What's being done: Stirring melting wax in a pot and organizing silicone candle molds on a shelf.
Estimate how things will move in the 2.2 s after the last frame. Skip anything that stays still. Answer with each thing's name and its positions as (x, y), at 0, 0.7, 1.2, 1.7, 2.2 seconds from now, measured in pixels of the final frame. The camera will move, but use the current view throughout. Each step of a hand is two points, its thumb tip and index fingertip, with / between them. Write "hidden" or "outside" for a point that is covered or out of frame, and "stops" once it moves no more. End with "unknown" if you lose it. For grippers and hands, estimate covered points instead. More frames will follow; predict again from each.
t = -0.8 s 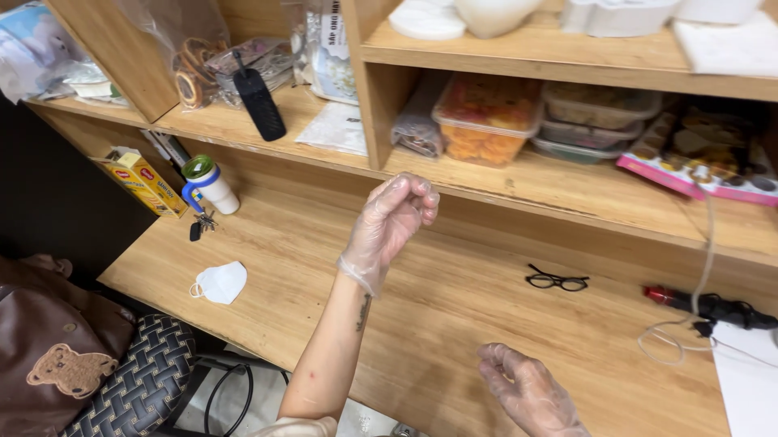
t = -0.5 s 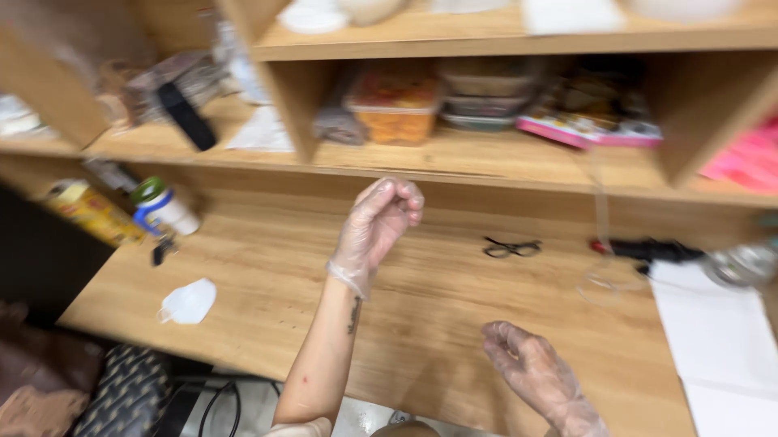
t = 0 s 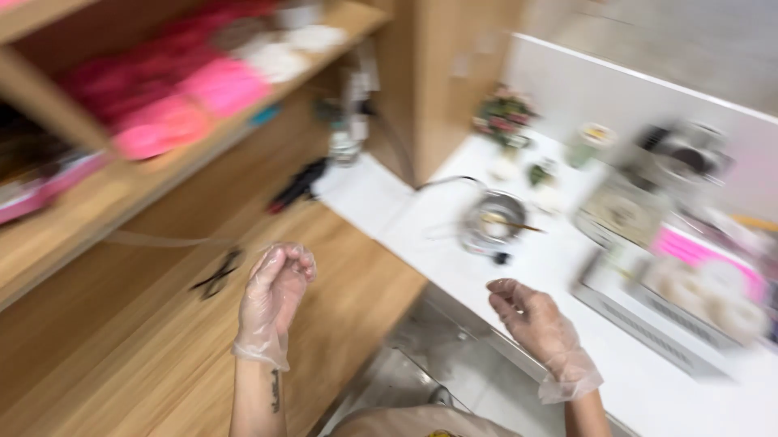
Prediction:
thin gold stirring spoon: (515, 226) (515, 226) (513, 218) (514, 202) (522, 206)
left hand: (276, 253)/(290, 257) (466, 233)/(457, 218) (453, 221)/(445, 203) (458, 227)/(454, 207) (456, 226)/(455, 211)
right hand: (489, 303)/(488, 292) (559, 259)/(560, 254) (535, 215)/(533, 215) (531, 210)/(523, 197) (535, 203)/(530, 200)

